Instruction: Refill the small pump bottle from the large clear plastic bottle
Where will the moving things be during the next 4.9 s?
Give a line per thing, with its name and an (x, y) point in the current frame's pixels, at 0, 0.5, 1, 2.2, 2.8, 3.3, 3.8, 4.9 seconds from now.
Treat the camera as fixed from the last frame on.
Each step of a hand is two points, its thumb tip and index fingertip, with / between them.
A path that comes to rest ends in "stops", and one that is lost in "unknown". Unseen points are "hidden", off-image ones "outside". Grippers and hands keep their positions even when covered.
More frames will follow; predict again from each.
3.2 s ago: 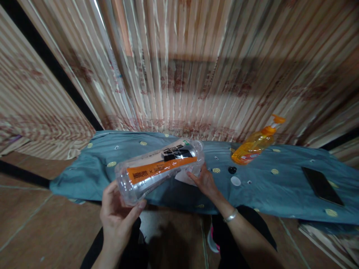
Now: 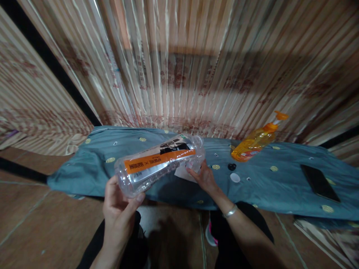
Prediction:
left hand: (143, 192)/(126, 174) (144, 193)/(125, 175) (146, 196)/(122, 178) (148, 196)/(122, 179) stops

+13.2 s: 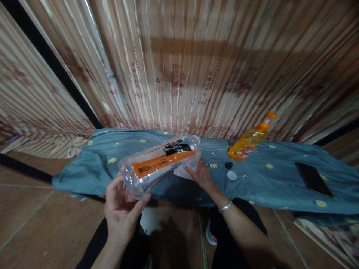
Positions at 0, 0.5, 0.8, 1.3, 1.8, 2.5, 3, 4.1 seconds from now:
left hand: (155, 193)/(129, 177) (153, 193)/(128, 177) (153, 192)/(128, 177) (153, 192)/(127, 177) (152, 193)/(127, 178) (153, 191)/(125, 178) (152, 193)/(122, 166) (149, 187)/(122, 166)

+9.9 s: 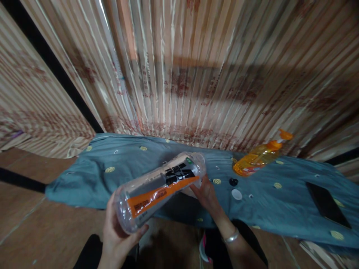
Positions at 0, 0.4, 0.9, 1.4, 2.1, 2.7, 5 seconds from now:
large clear plastic bottle with orange and black label: (161, 189) (162, 185) (163, 182) (165, 178) (167, 177) (168, 178) (164, 183)

